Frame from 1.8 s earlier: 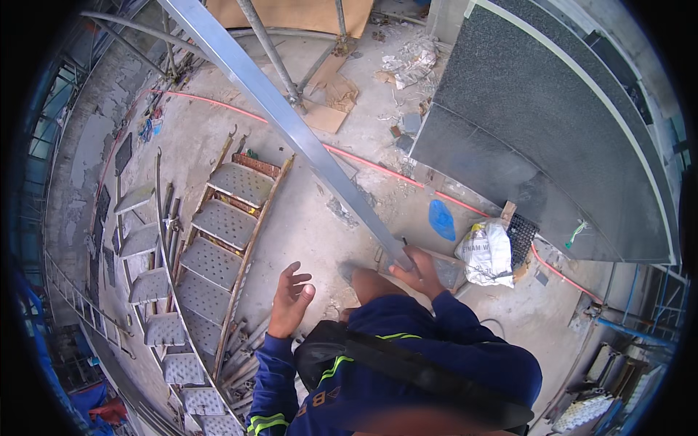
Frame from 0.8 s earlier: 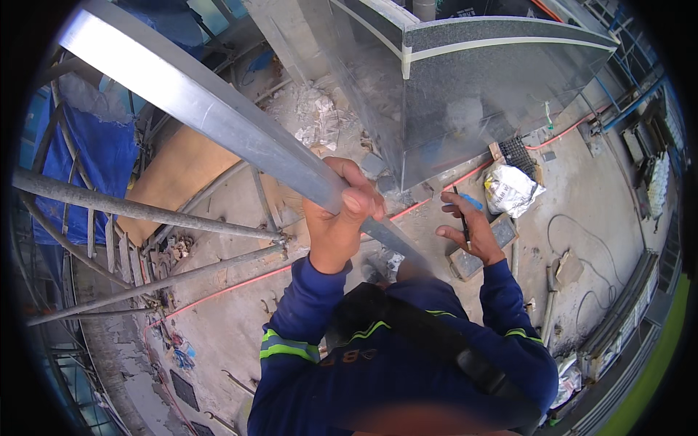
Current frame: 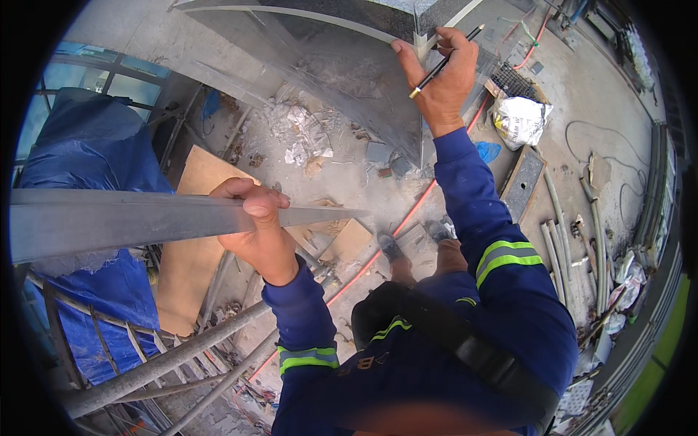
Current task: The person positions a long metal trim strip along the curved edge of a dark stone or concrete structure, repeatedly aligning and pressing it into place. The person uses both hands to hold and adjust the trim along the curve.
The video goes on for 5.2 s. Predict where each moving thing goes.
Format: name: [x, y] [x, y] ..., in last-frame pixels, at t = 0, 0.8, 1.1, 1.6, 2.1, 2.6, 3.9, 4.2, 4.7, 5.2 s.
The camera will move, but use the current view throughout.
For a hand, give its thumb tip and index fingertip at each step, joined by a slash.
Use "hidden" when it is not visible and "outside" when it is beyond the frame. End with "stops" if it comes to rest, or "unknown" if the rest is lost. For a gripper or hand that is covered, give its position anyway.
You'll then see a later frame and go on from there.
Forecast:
long aluminum straightedge bar: [213, 216] [204, 156] [190, 153] [190, 159] [188, 164] [213, 148] [224, 174] [187, 162] [180, 153] [209, 140]
black pencil: [445, 62] [454, 91] [440, 94] [434, 94] [439, 99] [440, 104] [431, 111] [393, 133] [395, 198] [359, 175]
left hand: [258, 198]/[243, 182] [217, 151]/[226, 146] [205, 152]/[217, 144] [207, 156]/[218, 153] [207, 163]/[215, 152] [200, 143]/[212, 136] [181, 172]/[190, 153] [196, 157]/[203, 149] [200, 151]/[204, 148] [243, 145]/[237, 142]
right hand: [400, 47]/[441, 31] [458, 77]/[442, 62] [421, 65]/[420, 65] [416, 66]/[413, 66] [420, 73]/[422, 73] [436, 85]/[456, 85] [428, 80]/[448, 86] [387, 109]/[391, 101] [385, 210]/[386, 201] [357, 185]/[356, 177]

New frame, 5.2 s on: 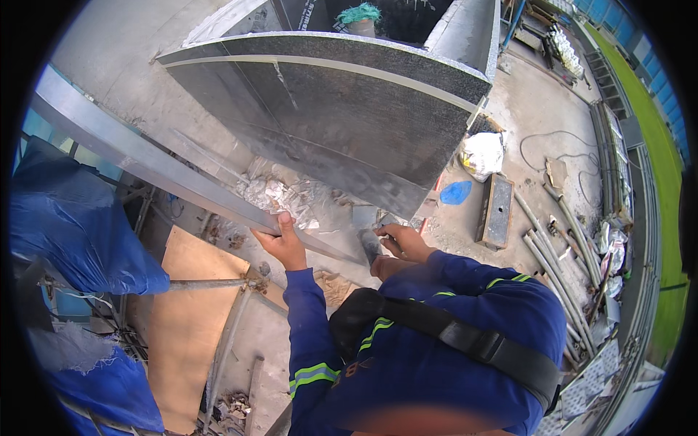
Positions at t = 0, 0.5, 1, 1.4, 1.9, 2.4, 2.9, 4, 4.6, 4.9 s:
long aluminum straightedge bar: [234, 207] [218, 171] [158, 155] [140, 153] [130, 173] [128, 181] [125, 187] [124, 188] [129, 168] [153, 131]
black pencil: [385, 232] [335, 183] [289, 137] [187, 94] [177, 77] [179, 73] [178, 74] [176, 74] [220, 146] hidden
left hand: [283, 211]/[265, 210] [247, 177]/[245, 178] [169, 150]/[172, 153] [144, 150]/[147, 153] [141, 161]/[144, 162] [136, 168]/[139, 169] [133, 173]/[138, 174] [132, 174]/[137, 176] [136, 163]/[142, 159] [146, 138]/[164, 123]
right hand: [386, 242]/[383, 235] [338, 185]/[334, 180] [282, 136]/[284, 136] [183, 97]/[180, 93] [172, 74]/[170, 70] [175, 71]/[172, 67] [174, 70]/[172, 67] [173, 71]/[169, 68] [219, 156]/[219, 154] [288, 197]/[291, 196]

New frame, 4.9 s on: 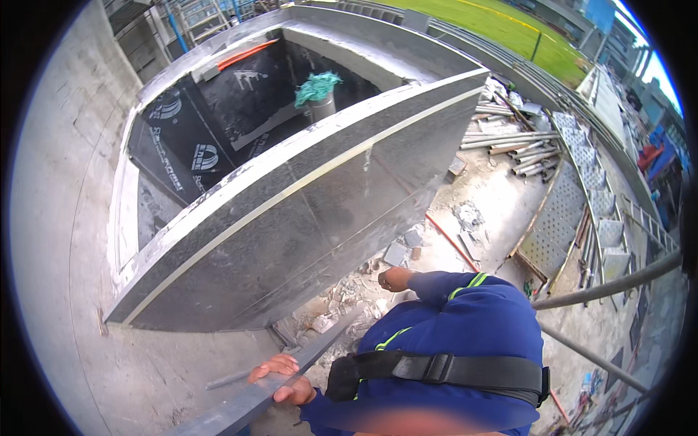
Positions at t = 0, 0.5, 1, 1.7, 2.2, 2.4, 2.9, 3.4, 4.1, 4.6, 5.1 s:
long aluminum straightedge bar: [267, 387] [438, 266] [403, 280] [443, 265] [429, 210] [402, 190] [326, 180] [307, 178] stops
left hand: [281, 402]/[259, 366] [399, 296]/[402, 255] [406, 296]/[418, 258] [388, 286]/[389, 271] [323, 260]/[324, 258] [304, 237]/[311, 238] [280, 206]/[288, 205] [245, 219]/[254, 216] [244, 215]/[252, 213] stops
right hand: [385, 288]/[383, 286] [462, 260]/[464, 270] [478, 264]/[477, 264] [542, 210]/[538, 212] [515, 158]/[509, 154] [504, 133]/[497, 131] [489, 104]/[482, 103] [478, 95]/[469, 98] stops

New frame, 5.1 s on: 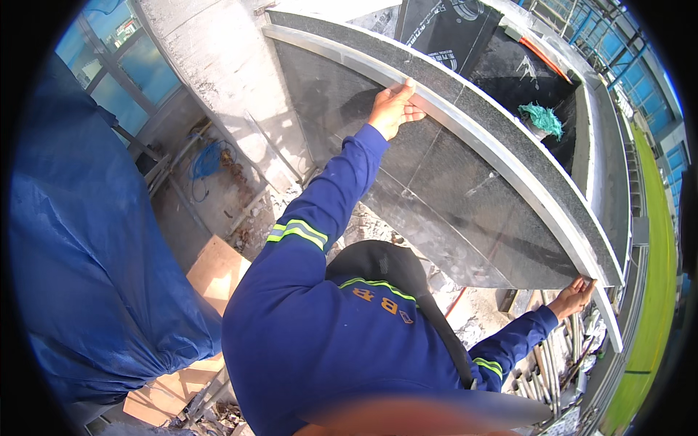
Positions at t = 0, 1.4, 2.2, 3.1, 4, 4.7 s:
long aluminum straightedge bar: [464, 125] [465, 131] [510, 167] [504, 166] [461, 124] [406, 80]
black pencil: hidden hidden [576, 290] [578, 293] [585, 291] [407, 90]
left hand: [412, 81]/[415, 92] [406, 81]/[410, 92] [392, 67]/[400, 77] [398, 76]/[393, 85] [446, 122]/[376, 79] [456, 117]/[405, 87]
right hand: [596, 283]/[592, 279] [593, 282]/[591, 282] [587, 274]/[585, 279] [586, 276]/[585, 283] [591, 280]/[589, 284] [385, 89]/[398, 83]

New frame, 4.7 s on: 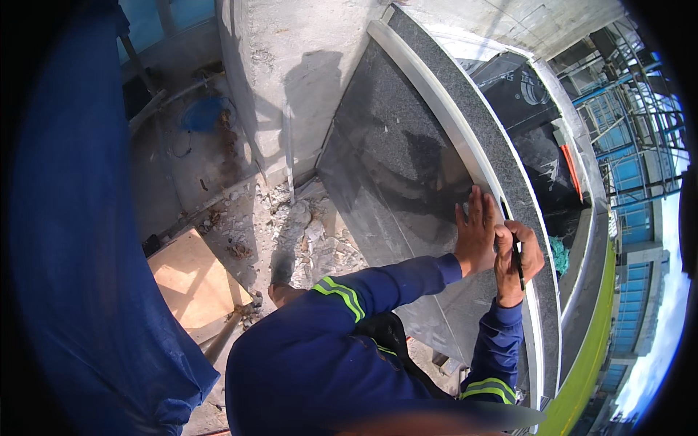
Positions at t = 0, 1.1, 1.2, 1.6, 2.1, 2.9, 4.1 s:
long aluminum straightedge bar: [489, 185] [456, 126] [458, 129] [482, 186] [478, 182] [495, 179] [502, 274]
black pencil: [515, 245] [391, 35] [393, 36] [443, 99] [449, 108] [403, 32] [530, 384]
left hand: [509, 245]/[487, 196] [519, 268]/[515, 223] [518, 268]/[513, 222] [509, 255]/[495, 207] [512, 253]/[495, 204] [517, 260]/[499, 207] [491, 240]/[457, 168]
right hand: [496, 227]/[509, 226] [387, 35]/[390, 30] [391, 38]/[394, 34] [443, 104]/[445, 97] [447, 110]/[447, 101] [397, 32]/[400, 28] [526, 384]/[531, 380]

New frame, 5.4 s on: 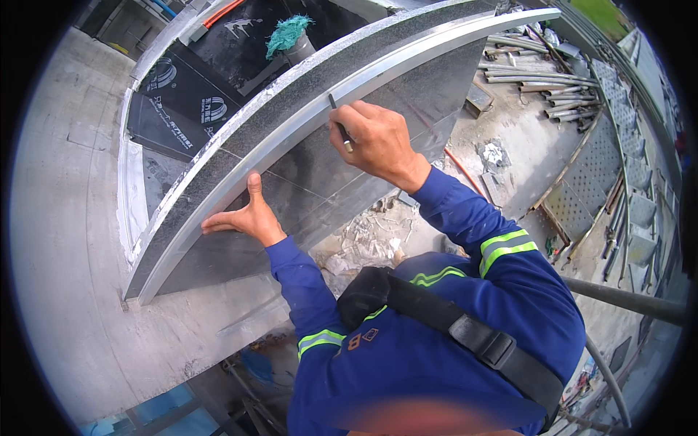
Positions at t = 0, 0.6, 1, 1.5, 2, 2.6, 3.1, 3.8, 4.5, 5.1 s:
long aluminum straightedge bar: [294, 129] [304, 111] [311, 109] [275, 133] [350, 187] [464, 180] [497, 144] [500, 80] [492, 47] [451, 21]
black pencil: [340, 123] [464, 86] [461, 67] [426, 53] [487, 121] [545, 150] [554, 113] [537, 55] [497, 20] hidden
left hand: [257, 172]/[206, 224] [254, 167]/[207, 217] [249, 172]/[206, 218] [254, 160]/[206, 214] [272, 236]/[279, 228] [369, 220]/[381, 220] [402, 199]/[415, 199] [405, 151]/[417, 148] [486, 121]/[486, 122] [465, 52]/[460, 52]
right hand: [336, 126]/[339, 120] [447, 64]/[465, 64] [436, 52]/[462, 48] [417, 34]/[433, 37] [484, 106]/[489, 102] [541, 135]/[545, 136] [550, 101]/[552, 102] [525, 50]/[532, 49] [492, 16]/[489, 17] outside

